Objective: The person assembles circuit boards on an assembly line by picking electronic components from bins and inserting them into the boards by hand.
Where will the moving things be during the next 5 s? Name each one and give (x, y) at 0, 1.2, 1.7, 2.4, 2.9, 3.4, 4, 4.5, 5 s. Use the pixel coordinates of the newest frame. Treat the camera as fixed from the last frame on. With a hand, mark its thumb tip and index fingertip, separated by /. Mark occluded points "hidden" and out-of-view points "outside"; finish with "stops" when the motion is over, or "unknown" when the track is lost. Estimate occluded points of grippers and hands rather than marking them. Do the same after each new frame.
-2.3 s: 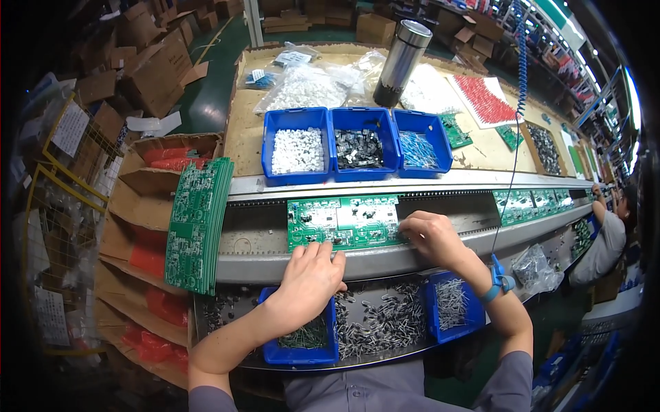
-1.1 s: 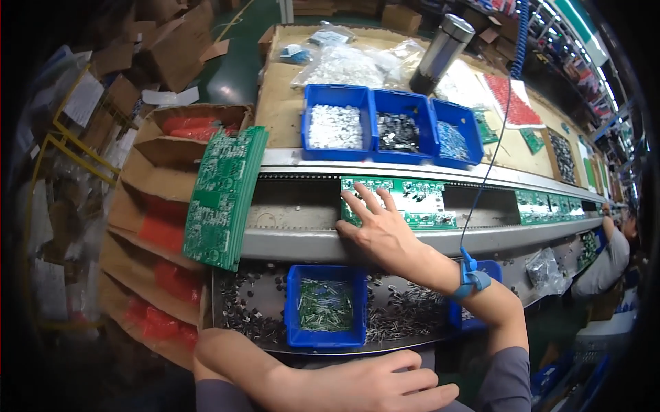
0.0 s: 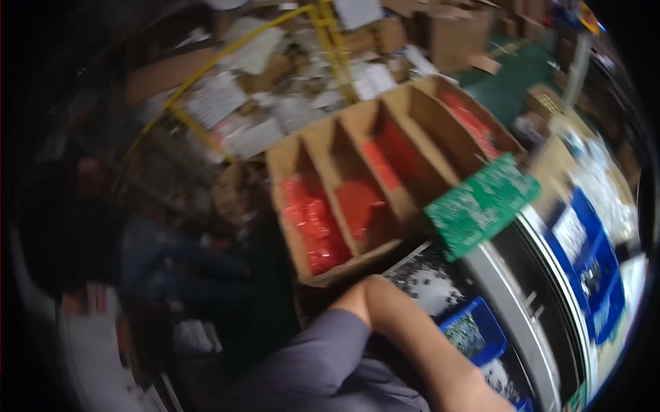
green circuit board: (481, 204) (479, 188) (541, 297) (542, 312) stops
left hand: outside (468, 214)/(464, 161) (507, 306)/(547, 285) (512, 318)/(536, 298) (506, 329)/(531, 303) (514, 329)/(533, 306) (544, 280)/(552, 265) (540, 290)/(544, 283) (536, 283)/(541, 282)

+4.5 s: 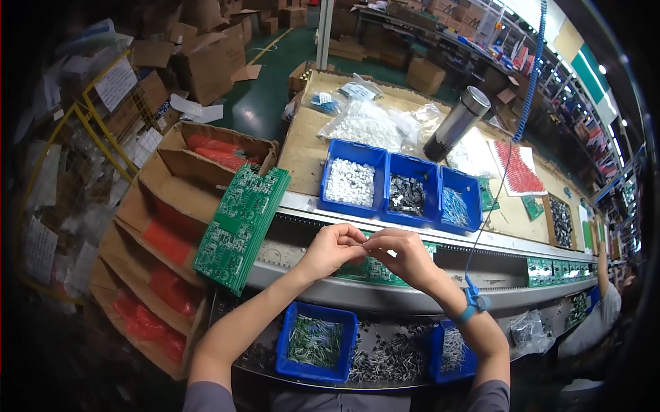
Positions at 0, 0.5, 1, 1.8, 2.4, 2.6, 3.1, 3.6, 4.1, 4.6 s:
left hand: (363, 249)/(364, 240) (355, 245)/(362, 240) (342, 235)/(345, 231) (345, 237)/(344, 233) (343, 237)/(343, 234) (344, 237)/(343, 234) (344, 240)/(344, 237) (360, 258)/(362, 250) (380, 310)/(385, 278) (378, 309)/(382, 278)
right hand: (371, 253)/(366, 247) (396, 264)/(390, 259) (407, 273)/(395, 264) (405, 268)/(398, 264) (408, 266)/(403, 260) (412, 265)/(403, 256) (413, 249)/(407, 245) (408, 250)/(400, 248) (405, 252)/(398, 248) (411, 207)/(410, 202)

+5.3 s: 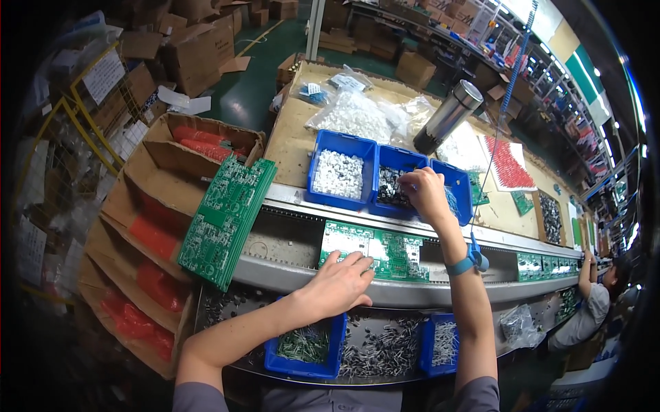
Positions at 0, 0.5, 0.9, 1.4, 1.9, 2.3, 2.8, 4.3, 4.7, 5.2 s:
left hand: (365, 301)/(369, 271) (369, 272)/(371, 250) (360, 263)/(371, 240) (350, 248)/(362, 240) (328, 232)/(328, 227) (323, 229)/(324, 225) (322, 228)/(323, 225) (360, 302)/(364, 269) stops
right hand: (404, 187)/(399, 183) (382, 269)/(379, 257) (393, 223)/(390, 216) (389, 185)/(391, 183) (400, 250)/(397, 246) (397, 259)/(393, 255) (397, 259)/(394, 256) (393, 244)/(391, 238) stops

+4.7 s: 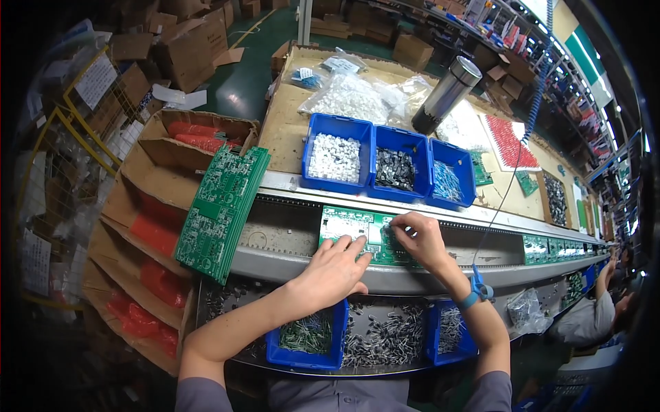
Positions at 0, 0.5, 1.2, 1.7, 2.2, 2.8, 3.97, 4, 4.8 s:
left hand: (362, 289)/(367, 254) (361, 289)/(365, 255) (356, 289)/(363, 253) (342, 286)/(352, 252) (337, 272)/(350, 243) (348, 269)/(362, 260) (359, 244)/(364, 236) (357, 241)/(361, 234) (327, 209)/(329, 202)
right hand: (395, 228)/(393, 222) (392, 229)/(390, 223) (444, 179)/(442, 177) (433, 177)/(431, 178) (443, 175)/(442, 177) (366, 271)/(371, 271) (439, 252)/(434, 239) (436, 250)/(432, 237) (405, 226)/(401, 218)

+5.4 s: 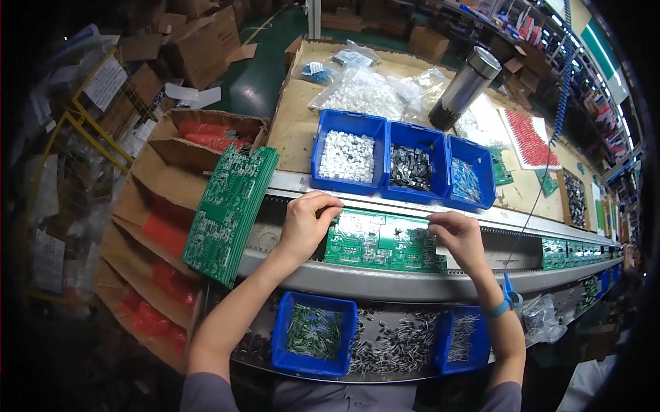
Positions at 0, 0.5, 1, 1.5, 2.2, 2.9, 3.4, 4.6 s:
left hand: (337, 209)/(338, 205) (337, 208)/(338, 204) (336, 208)/(336, 205) (337, 209)/(336, 206) (336, 214)/(337, 208) (373, 346)/(369, 343) (373, 356)/(367, 357) (376, 303)/(380, 297)
right hand: (431, 229)/(429, 220) (436, 227)/(431, 214) (438, 227)/(432, 219) (434, 224)/(429, 216) (410, 218)/(407, 210) (409, 221)/(407, 214) (410, 224)/(405, 219) (400, 358)/(393, 346)

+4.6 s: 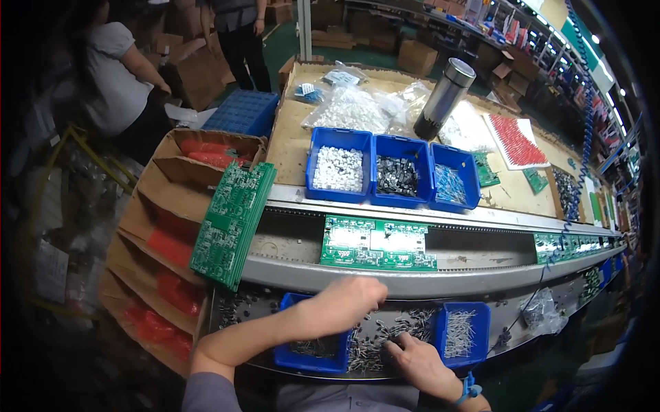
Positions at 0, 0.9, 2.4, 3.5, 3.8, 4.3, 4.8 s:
left hand: (371, 303)/(374, 298) (334, 233)/(341, 226) (366, 340)/(373, 331) (369, 343)/(368, 340) (370, 342)/(366, 340) (367, 342)/(363, 342) (377, 327)/(381, 323)
right hand: (399, 358)/(391, 346) (387, 352)/(387, 345) (407, 245)/(403, 242) (404, 246)/(404, 243) (407, 320)/(406, 314) (389, 349)/(391, 344) (391, 348)/(391, 343)

